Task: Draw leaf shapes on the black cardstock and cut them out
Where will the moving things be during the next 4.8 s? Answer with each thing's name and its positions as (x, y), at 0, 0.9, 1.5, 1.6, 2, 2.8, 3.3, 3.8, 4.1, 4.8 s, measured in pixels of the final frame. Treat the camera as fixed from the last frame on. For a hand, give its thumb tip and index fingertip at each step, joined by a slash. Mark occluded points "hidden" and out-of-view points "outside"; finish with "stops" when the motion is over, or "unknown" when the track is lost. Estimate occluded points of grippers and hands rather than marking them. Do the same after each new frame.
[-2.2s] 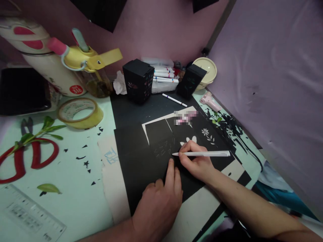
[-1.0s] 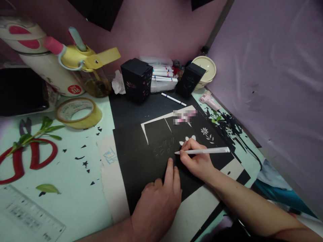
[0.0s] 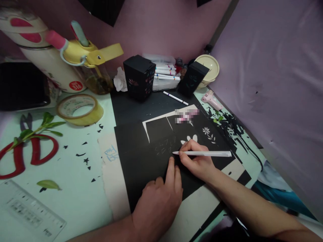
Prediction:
white pen: (202, 153) (205, 154) (205, 152) (216, 151) (225, 157) (226, 155) (232, 154) (200, 157) (196, 160) (197, 159)
left hand: (173, 188)/(176, 167) (173, 187)/(177, 167) (174, 188)/(177, 168) (174, 188)/(177, 168) (178, 197)/(183, 181) (166, 192)/(170, 189) (169, 183)/(168, 168) (169, 188)/(169, 170) (168, 190)/(169, 172) (170, 189)/(170, 172)
right hand: (180, 152)/(185, 157) (181, 153)/(187, 157) (183, 151)/(190, 156) (188, 147)/(194, 154) (197, 147)/(200, 151) (198, 144)/(199, 145) (201, 144)/(201, 144) (177, 155)/(179, 158) (173, 156)/(178, 161) (174, 155)/(179, 161)

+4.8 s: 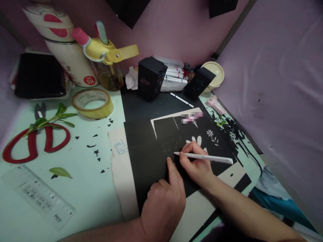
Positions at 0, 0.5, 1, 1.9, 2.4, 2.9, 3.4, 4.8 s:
white pen: (203, 157) (202, 158) (205, 159) (204, 156) (204, 156) (203, 158) (203, 159) (220, 172)
left hand: (175, 185)/(175, 169) (174, 185)/(175, 169) (175, 184)/(175, 167) (174, 185)/(174, 166) (175, 184)/(175, 165) (175, 184)/(175, 166) (175, 184)/(175, 167) (185, 190)/(181, 172)
right hand: (180, 152)/(186, 158) (178, 154)/(184, 160) (181, 154)/(187, 160) (181, 152)/(186, 158) (181, 152)/(186, 158) (181, 155)/(187, 160) (180, 157)/(187, 162) (196, 160)/(195, 160)

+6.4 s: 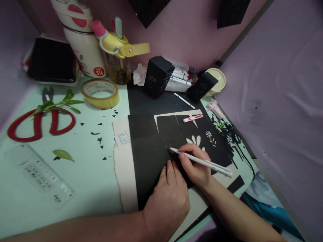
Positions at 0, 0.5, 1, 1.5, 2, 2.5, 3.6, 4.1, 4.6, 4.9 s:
white pen: (200, 161) (201, 156) (212, 154) (197, 148) (198, 151) (201, 150) (200, 152) (211, 146) (220, 148) (230, 150)
black cardstock with flower cutouts: (180, 153) (180, 153) (180, 153) (180, 153) (180, 153) (180, 153) (180, 153) (180, 153) (180, 153) (191, 154)
left hand: (182, 186)/(179, 168) (182, 186)/(179, 168) (181, 185)/(179, 168) (183, 183)/(179, 171) (183, 183)/(179, 171) (183, 183)/(179, 170) (184, 183)/(179, 167) (181, 187)/(179, 171) (179, 180)/(174, 179) (191, 188)/(184, 173)
right hand: (181, 153)/(179, 154) (182, 152)/(180, 153) (186, 150)/(186, 152) (179, 150)/(183, 154) (178, 153)/(181, 155) (179, 150)/(183, 154) (178, 154)/(184, 159) (191, 138)/(193, 137) (206, 134)/(201, 133) (218, 136)/(212, 135)

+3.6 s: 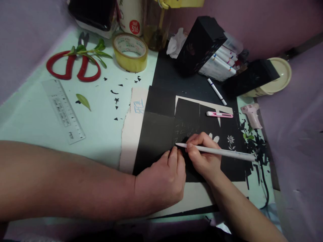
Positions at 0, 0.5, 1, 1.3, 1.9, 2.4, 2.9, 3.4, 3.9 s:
white pen: (215, 151) (233, 149) (246, 157) (259, 164) (258, 162) (264, 164) (249, 165) (235, 164) (229, 169)
black cardstock with flower cutouts: (189, 146) (189, 146) (189, 146) (201, 149) (199, 151) (199, 154) stops
left hand: (182, 173)/(183, 157) (178, 175)/(180, 160) (177, 169)/(173, 166) (188, 182)/(186, 164) (181, 197)/(182, 178) (189, 205)/(189, 182) (197, 207)/(193, 183) stops
right hand: (187, 144)/(192, 151) (211, 132)/(214, 132) (234, 133)/(228, 130) (252, 141)/(245, 137) (257, 142)/(248, 137) (261, 153)/(236, 138) (227, 160)/(218, 159) (211, 157)/(213, 163) (205, 159)/(209, 169)

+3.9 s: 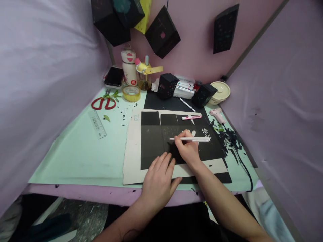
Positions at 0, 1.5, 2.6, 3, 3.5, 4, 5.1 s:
white pen: (190, 139) (185, 141) (186, 141) (201, 143) (194, 130) (188, 128) (185, 133)
right hand: (175, 137)/(179, 143) (172, 140)/(176, 146) (173, 139)/(177, 145) (187, 134)/(186, 136) (182, 134)/(181, 136) (179, 134)/(180, 135) (176, 138)/(177, 139)

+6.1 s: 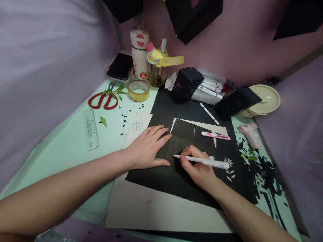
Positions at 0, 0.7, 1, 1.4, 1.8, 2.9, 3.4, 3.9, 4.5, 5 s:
white pen: (201, 161) (204, 163) (204, 163) (206, 164) (204, 165) (205, 167) (215, 163) (220, 154) (210, 160) (209, 160)
right hand: (181, 155)/(184, 162) (182, 157)/(184, 162) (182, 157)/(184, 163) (183, 157)/(188, 164) (181, 157)/(184, 163) (181, 160)/(185, 166) (188, 155)/(191, 162) (195, 146)/(196, 145) (190, 155)/(190, 159) (190, 154)/(189, 159)

